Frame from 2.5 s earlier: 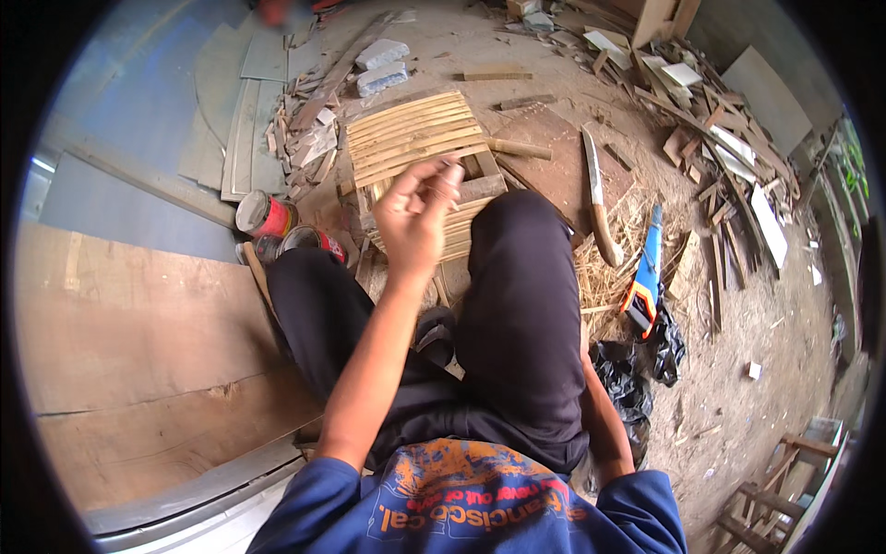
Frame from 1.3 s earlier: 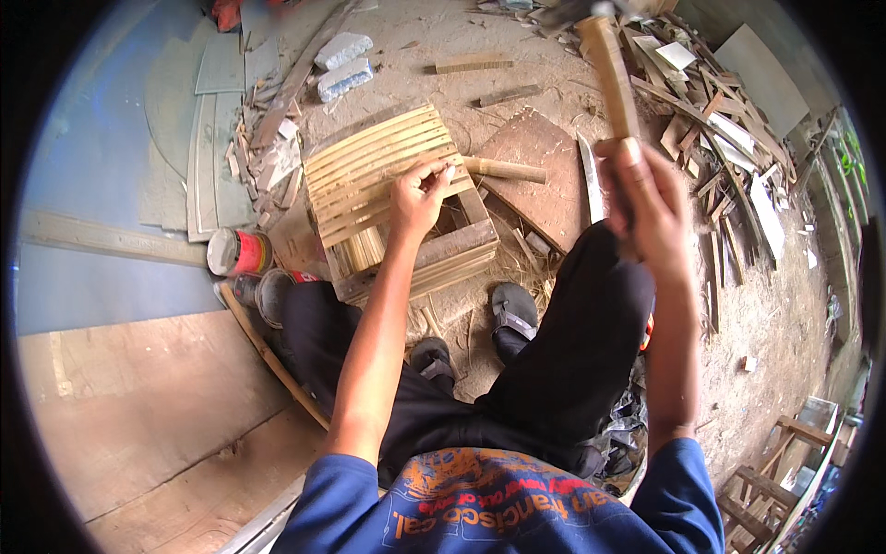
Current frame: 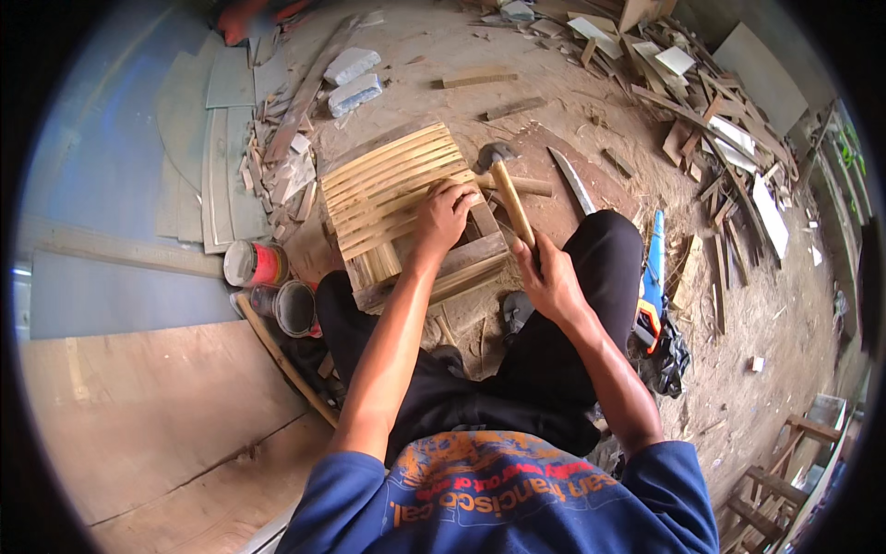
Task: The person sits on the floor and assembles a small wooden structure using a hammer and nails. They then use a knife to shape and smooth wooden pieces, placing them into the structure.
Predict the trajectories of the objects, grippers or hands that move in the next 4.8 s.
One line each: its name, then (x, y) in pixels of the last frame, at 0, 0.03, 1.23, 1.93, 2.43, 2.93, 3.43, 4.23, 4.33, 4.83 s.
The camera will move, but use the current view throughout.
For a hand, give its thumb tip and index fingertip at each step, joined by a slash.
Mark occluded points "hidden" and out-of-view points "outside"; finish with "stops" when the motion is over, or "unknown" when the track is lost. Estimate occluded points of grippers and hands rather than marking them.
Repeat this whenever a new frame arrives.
claw hammer with wooden handle: (511, 198) (509, 202) (512, 196) (518, 201) (512, 210) (511, 193) (499, 192) (514, 187) (529, 201) (500, 219)
left hand: (474, 194)/(470, 188) (476, 195)/(472, 189) (474, 193)/(472, 184) (469, 195)/(471, 187) (460, 202)/(463, 191) (464, 205)/(469, 200) (463, 205)/(468, 199) (462, 203)/(462, 199) (464, 205)/(464, 200) (457, 200)/(456, 191)
right hand: (517, 244)/(530, 254) (515, 250)/(530, 257) (517, 248)/(531, 251) (524, 251)/(539, 258) (518, 258)/(530, 263) (516, 244)/(531, 245) (511, 242)/(527, 246) (517, 257)/(520, 228) (520, 264)/(526, 237) (520, 261)/(524, 272)

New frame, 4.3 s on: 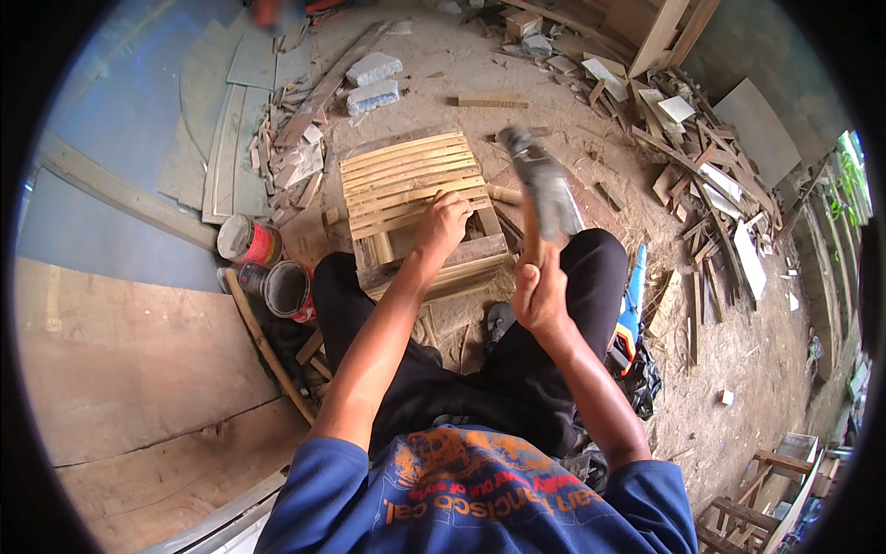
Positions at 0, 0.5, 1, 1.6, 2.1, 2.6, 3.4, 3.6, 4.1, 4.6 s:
claw hammer with wooden handle: (537, 208) (504, 227) (519, 223) (522, 223) (499, 218) (506, 220) (562, 206) (615, 279) hidden hidden
left hand: (470, 212)/(470, 209) (464, 207)/(464, 199) (466, 215)/(462, 211) (469, 208)/(465, 205) (468, 210)/(463, 210) (467, 208)/(463, 208) (467, 205)/(462, 201) (476, 212)/(473, 208) (638, 403)/(641, 398) (624, 399)/(623, 396)
right hand: (523, 260)/(529, 240) (518, 265)/(519, 278) (523, 262)/(518, 284) (525, 262)/(523, 275) (509, 257)/(511, 276) (515, 255)/(511, 281) (553, 259)/(527, 271) (595, 314)/(587, 309) (561, 399)/(564, 407) (593, 434)/(596, 436)

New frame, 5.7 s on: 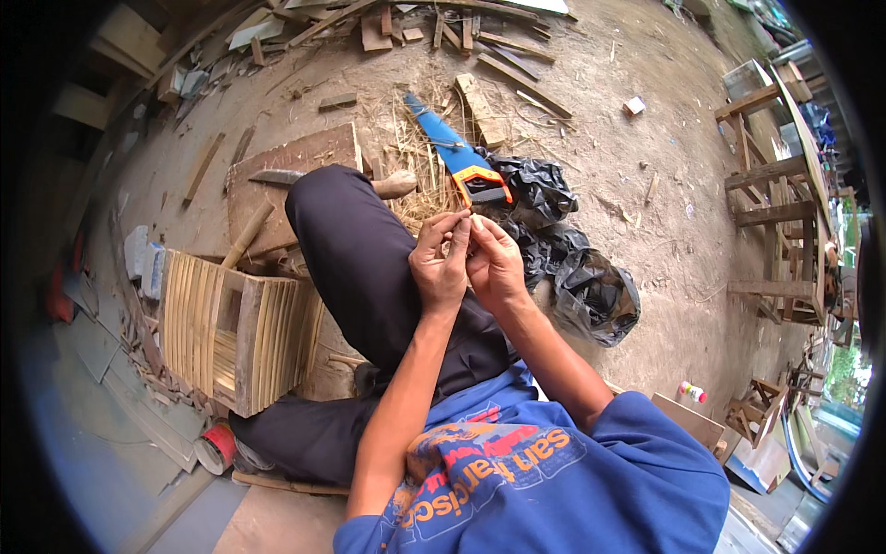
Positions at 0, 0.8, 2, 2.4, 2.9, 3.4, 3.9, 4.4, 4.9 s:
claw hammer with wooden handle: hidden hidden (327, 318) (205, 350) (212, 367) (213, 366) (212, 366) (212, 361) (212, 358)
small metal nail: (469, 213) (206, 352) (217, 390) (216, 395) (217, 395) (218, 396) (217, 393) (215, 385) (215, 384)
left hand: (463, 225)/(461, 214) (209, 354)/(207, 347) (217, 391)/(217, 393) (219, 393)/(216, 394) (221, 396)/(218, 396) (222, 397)/(221, 399) (217, 396)/(217, 397) (213, 386)/(215, 385) (216, 386)/(212, 385)
right hand: (478, 225)/(466, 216) (481, 256)/(485, 254) (318, 323)/(322, 318) (216, 362)/(206, 347) (222, 371)/(211, 360) (222, 372)/(214, 360) stops

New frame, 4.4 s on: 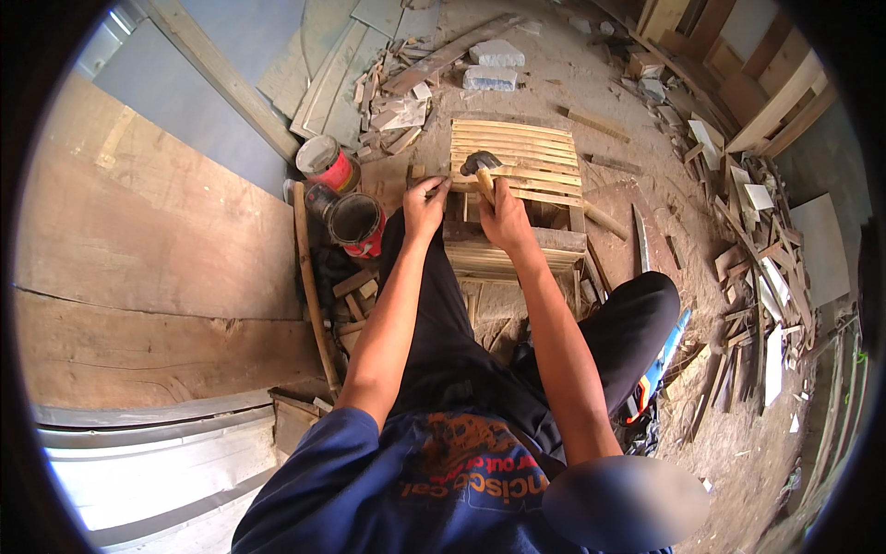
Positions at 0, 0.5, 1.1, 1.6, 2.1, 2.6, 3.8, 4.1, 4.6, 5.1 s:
claw hammer with wooden handle: (486, 184) (488, 185) (477, 182) (472, 181) (482, 177) (511, 245) (471, 172) (475, 169) (471, 176) (470, 179)
right hand: (481, 198)/(493, 186) (482, 199)/(494, 188) (468, 196)/(484, 191) (467, 185)/(483, 185) (474, 183)/(490, 191) (504, 230)/(501, 240) (468, 190)/(478, 190) (475, 186)/(481, 187) (475, 196)/(487, 193) (473, 187)/(485, 194)

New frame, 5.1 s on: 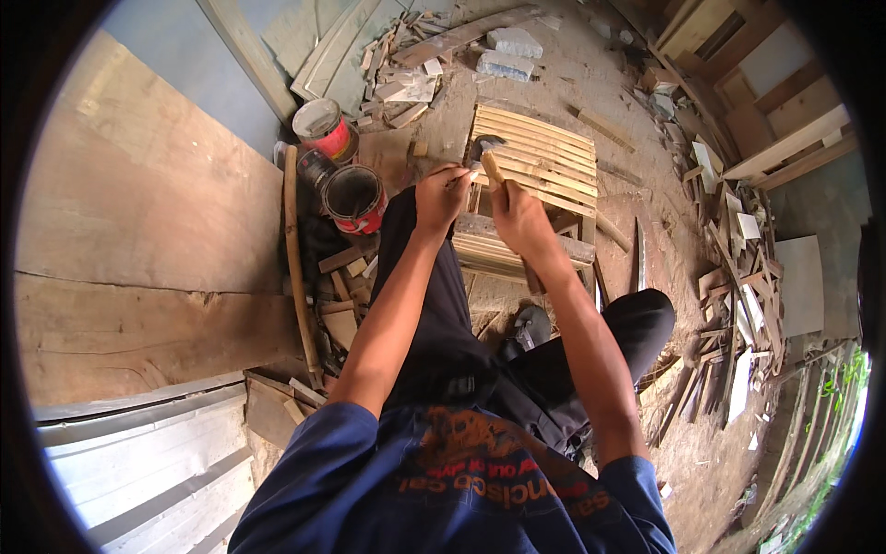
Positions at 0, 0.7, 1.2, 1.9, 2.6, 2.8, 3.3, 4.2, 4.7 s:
claw hammer with wooden handle: (493, 170) (520, 195) (496, 172) (500, 169) (508, 203) (530, 148) (569, 128) (512, 182) (489, 191)
left hand: (472, 174)/(469, 169) (464, 177)/(462, 167) (466, 176)/(461, 169) (464, 180)/(460, 175) (461, 186)/(469, 194) (450, 187)/(455, 198) (450, 188)/(457, 200) (443, 190)/(451, 207) (442, 188)/(451, 202)
right hand: (496, 179)/(505, 188) (516, 199)/(510, 215) (495, 187)/(501, 192) (496, 183)/(504, 194) (512, 207)/(509, 209) (531, 161)/(522, 148) (565, 147)/(548, 145) (507, 213)/(513, 223) (494, 227)/(505, 229)

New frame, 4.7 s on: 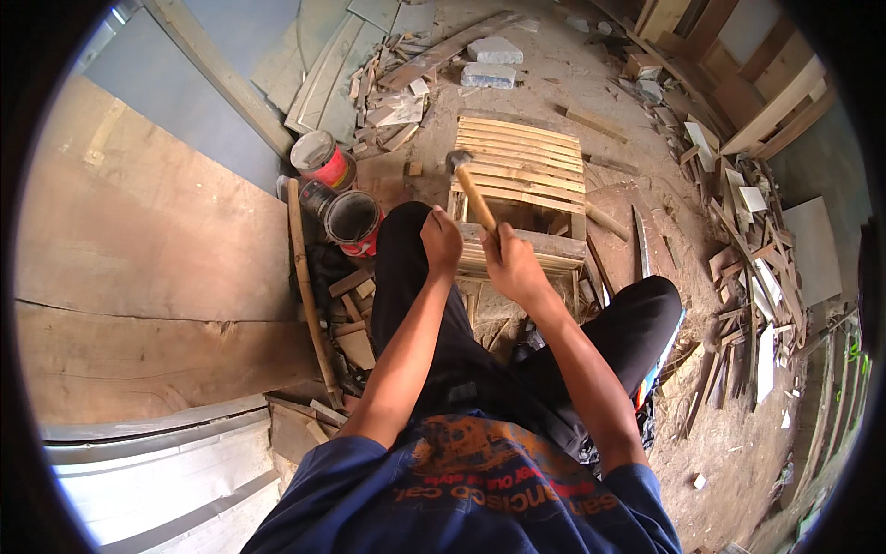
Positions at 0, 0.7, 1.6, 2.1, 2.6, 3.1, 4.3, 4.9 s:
claw hammer with wooden handle: (476, 201) (518, 142) (493, 195) (467, 208) (668, 272) (613, 420) hidden hidden
long knife with wooden handle: (642, 245) (642, 245) (642, 245) (642, 245) (642, 245) (642, 245) (658, 257) (599, 202)
short bamboo piece: (608, 223) (608, 223) (608, 223) (608, 223) (608, 223) (608, 223) (608, 223) (594, 207)
left hand: (435, 204)/(447, 217) (433, 206)/(444, 219) (436, 201)/(448, 214) (441, 199)/(451, 213) (431, 203)/(429, 203) (499, 226)/(492, 205) (543, 214)/(535, 185) (541, 227)/(541, 221)
right hand: (485, 235)/(497, 236) (508, 193)/(507, 205) (492, 230)/(505, 243) (476, 247)/(490, 249) (645, 299)/(633, 306) (599, 425)/(594, 436) (654, 285)/(669, 288) (607, 242)/(624, 209)

